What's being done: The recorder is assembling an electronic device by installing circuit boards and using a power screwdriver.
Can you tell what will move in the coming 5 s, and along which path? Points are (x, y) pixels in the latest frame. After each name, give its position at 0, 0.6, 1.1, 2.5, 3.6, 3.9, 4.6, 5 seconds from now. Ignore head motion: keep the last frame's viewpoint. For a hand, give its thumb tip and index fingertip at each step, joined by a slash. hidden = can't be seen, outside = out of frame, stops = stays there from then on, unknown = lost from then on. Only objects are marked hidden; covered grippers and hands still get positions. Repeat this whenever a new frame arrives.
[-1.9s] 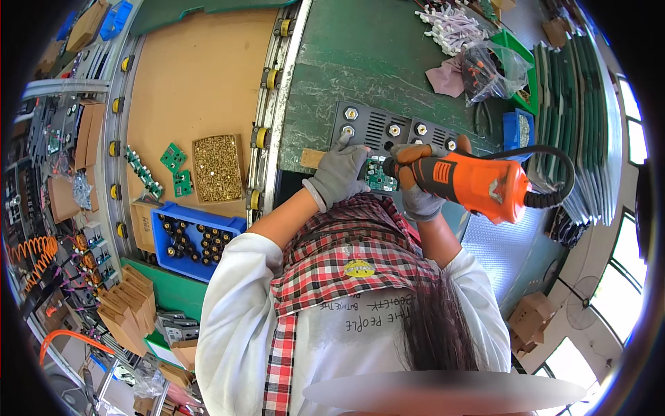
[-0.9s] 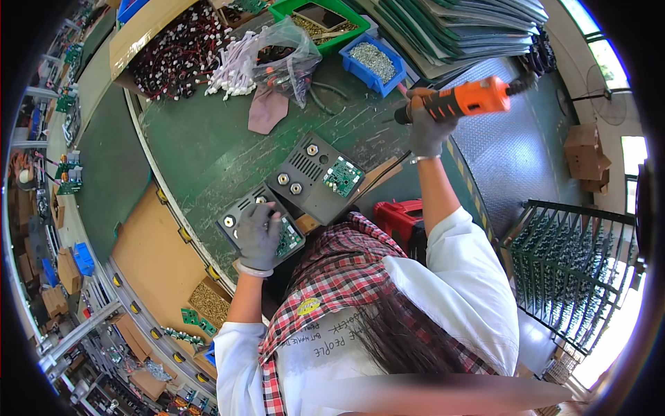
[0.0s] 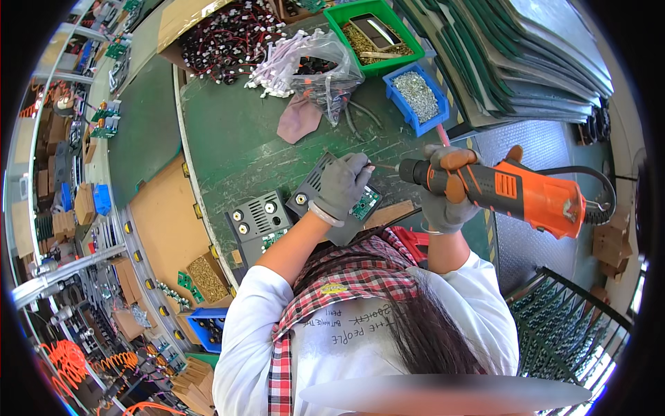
orange power screwdriver: (501, 190) (487, 188) (468, 228) (550, 242) (555, 232) (555, 228) (558, 229) (560, 232)
black socket with red wire: hidden hidden hidden (269, 138) (326, 193) hidden hidden hidden
left hand: (371, 169)/(364, 164) (350, 203)/(355, 199) (245, 94)/(240, 93) (276, 138)/(247, 124) (338, 178)/(337, 184) (325, 181)/(319, 183) (332, 171)/(324, 166) (330, 172)/(322, 167)
right hand: (456, 182)/(464, 155) (459, 201)/(477, 143) (441, 232)/(451, 192) (539, 247)/(534, 219) (551, 238)/(562, 199) (552, 232)/(561, 197) (557, 232)/(564, 200) (559, 236)/(566, 202)

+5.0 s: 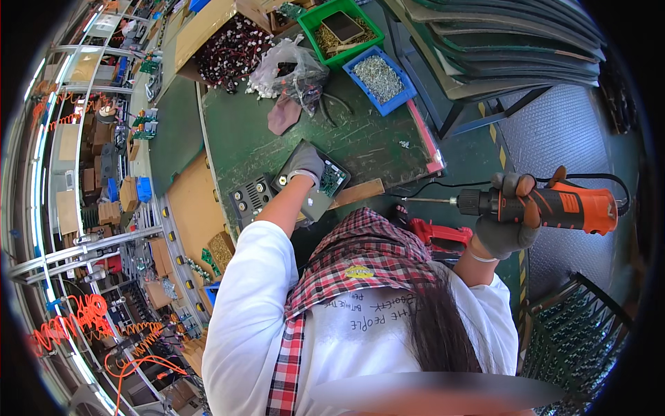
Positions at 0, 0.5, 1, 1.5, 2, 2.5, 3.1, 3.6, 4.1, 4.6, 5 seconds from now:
orange power screwdriver: (542, 207) (541, 205) (538, 214) (414, 237) (291, 294) (262, 293) (350, 243) (458, 104) (456, 120) (473, 122) (431, 125)
gray front panel with circuit board: (314, 182) (313, 180) (291, 178) (323, 218) (327, 237) (324, 237) (331, 217) (324, 187) (313, 184) stops
black socket with red wire: hidden hidden hidden (308, 212) (315, 233) (314, 234) (311, 209) (301, 186) (294, 186) stops
left hand: (316, 160)/(312, 155) (325, 159)/(324, 157) (308, 155)/(297, 153) (298, 204)/(307, 184) (305, 228)/(325, 222) (304, 234)/(322, 224) (305, 207)/(320, 200) (295, 182)/(289, 179) (394, 153)/(389, 147) (390, 145)/(386, 145) (374, 158)/(371, 156)
right hand: (534, 210)/(555, 167) (533, 211)/(554, 166) (530, 224)/(554, 175) (379, 250)/(445, 139) (273, 274)/(280, 257) (257, 276)/(260, 253) (319, 221)/(329, 212) (419, 111)/(436, 101) (415, 119)/(417, 109) (427, 116)/(478, 94) (387, 129)/(440, 84)

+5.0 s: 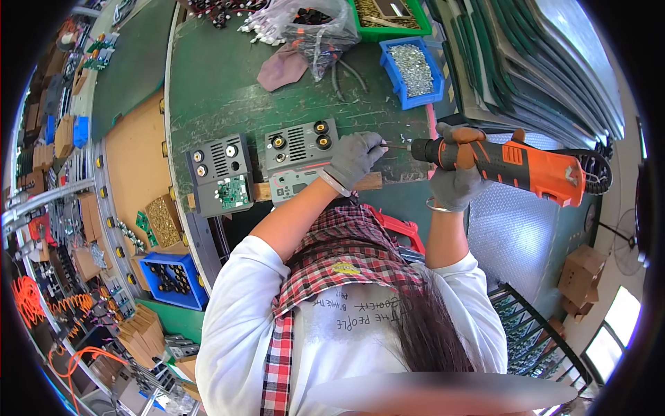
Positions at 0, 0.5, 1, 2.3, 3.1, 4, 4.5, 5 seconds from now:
orange power screwdriver: (501, 164) (468, 155) (327, 108) (275, 74) (474, 119) (507, 141) (512, 143) (453, 113)
gray front panel with circuit board: (302, 161) (302, 161) (302, 161) (319, 168) (309, 157) stops
black socket with red wire: (281, 157) (281, 157) (281, 157) (299, 155) (285, 153) stops
left hand: (385, 150)/(379, 146) (348, 171)/(346, 163) (282, 169)/(274, 151) (287, 163)/(285, 164) (338, 144)/(338, 142) (383, 131)/(386, 132) (364, 131)/(368, 128) (321, 151)/(324, 149)
right hand: (467, 150)/(513, 128) (424, 158)/(473, 107) (276, 131)/(279, 121) (249, 121)/(260, 92) (432, 114)/(446, 108) (469, 136)/(503, 107) (473, 141)/(481, 99) (395, 123)/(398, 89)

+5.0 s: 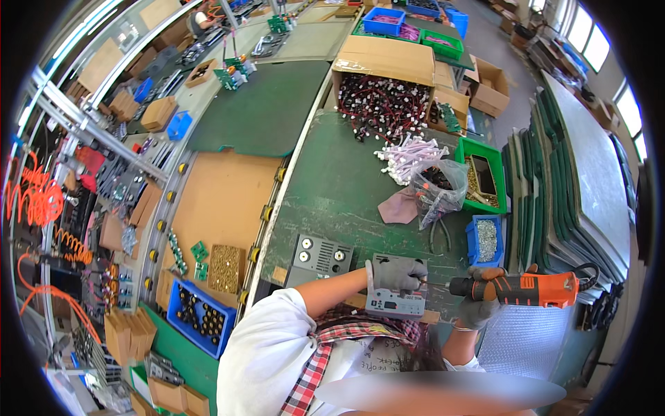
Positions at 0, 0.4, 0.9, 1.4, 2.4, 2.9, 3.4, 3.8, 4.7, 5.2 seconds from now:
orange power screwdriver: (517, 289) (489, 278) (486, 298) (500, 319) (518, 344) (528, 345) (533, 350) (531, 351) (481, 363) (430, 382)
gray front panel with circuit board: (319, 265) (319, 265) (319, 265) (319, 265) (319, 265) (319, 265) (319, 265) (319, 266) (310, 282) (365, 324)
black socket with red wire: hidden hidden hidden (360, 131) (385, 164) (340, 255) (336, 262) (326, 265) (294, 273) (351, 314)
left hand: (418, 287)/(418, 286) (391, 270)/(396, 270) (369, 144)/(365, 142) (360, 142)/(363, 138) (380, 173)/(380, 158) (341, 250)/(342, 245) (333, 261)/(332, 258) (341, 264)/(337, 256) (291, 264)/(293, 249) (349, 306)/(359, 302)
right hand: (492, 290)/(494, 270) (462, 274)/(467, 258) (461, 287)/(474, 277) (475, 308)/(483, 299) (498, 338)/(513, 316) (508, 346)/(521, 320) (515, 353)/(522, 328) (517, 355)/(531, 326) (455, 370)/(461, 337) (378, 362)/(393, 346)

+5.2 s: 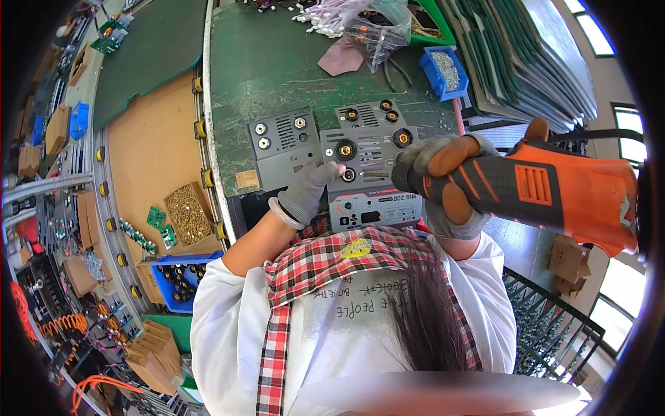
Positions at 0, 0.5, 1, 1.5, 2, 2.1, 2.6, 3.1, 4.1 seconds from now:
orange power screwdriver: (517, 189) (510, 186) (559, 172) (501, 96) (537, 122) (547, 133) (541, 132) (332, 68) (266, 79)
gray front panel with circuit board: (371, 178) (376, 183) (317, 146) (271, 151) (285, 145) (285, 145) (285, 145) (290, 150) (292, 151)
black socket with red wire: (349, 175) (356, 180) (289, 146) (253, 148) (264, 142) (264, 142) (264, 142) (265, 144) (268, 145)
left hand: (342, 167)/(349, 159) (348, 173)/(355, 166) (281, 142)/(291, 134) (248, 142)/(246, 142) (390, 124)/(388, 113) (411, 122)/(411, 108) (375, 153)/(371, 142) (253, 147)/(253, 148) (260, 150)/(257, 155)
right hand: (443, 192)/(444, 167) (421, 190)/(429, 166) (501, 143)/(509, 138) (476, 90)/(493, 93) (505, 105)/(526, 95) (524, 123)/(531, 105) (501, 142)/(487, 114) (289, 104)/(285, 95) (246, 117)/(242, 111)

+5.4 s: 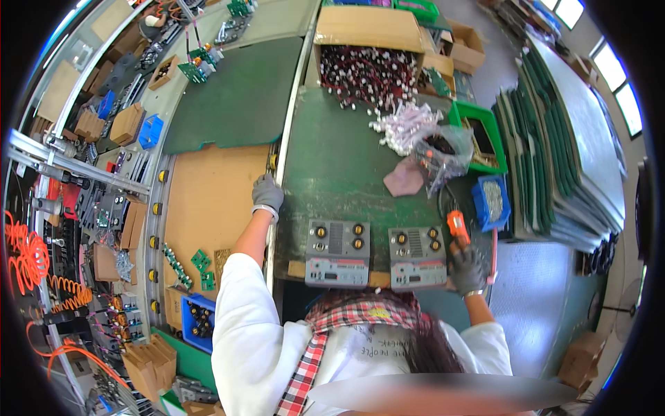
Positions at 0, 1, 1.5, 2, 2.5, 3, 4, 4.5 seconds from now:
gray front panel with circuit board: (418, 257) (423, 254) (427, 222) (430, 209) (426, 182) (285, 196) (245, 203) (246, 202)
gray front panel with circuit board: (338, 253) (338, 253) (338, 253) (345, 253) (342, 213) (238, 248) (233, 248) (231, 243)
dark green pallet board: (235, 99) (226, 137) (224, 189) (215, 183) stops
left hand: (277, 184)/(270, 178) (279, 204)/(262, 189) (282, 266)/(279, 246) (320, 256)/(329, 241) (330, 224)/(323, 213) (219, 264)/(220, 262) (231, 277)/(227, 273) (228, 315)/(228, 313)
right hand: (453, 265)/(456, 248) (453, 264)/(447, 245) (449, 226)/(452, 215) (453, 217)/(450, 212) (448, 170)/(452, 159) (280, 173)/(280, 169) (247, 232)/(249, 227) (245, 227)/(247, 224)

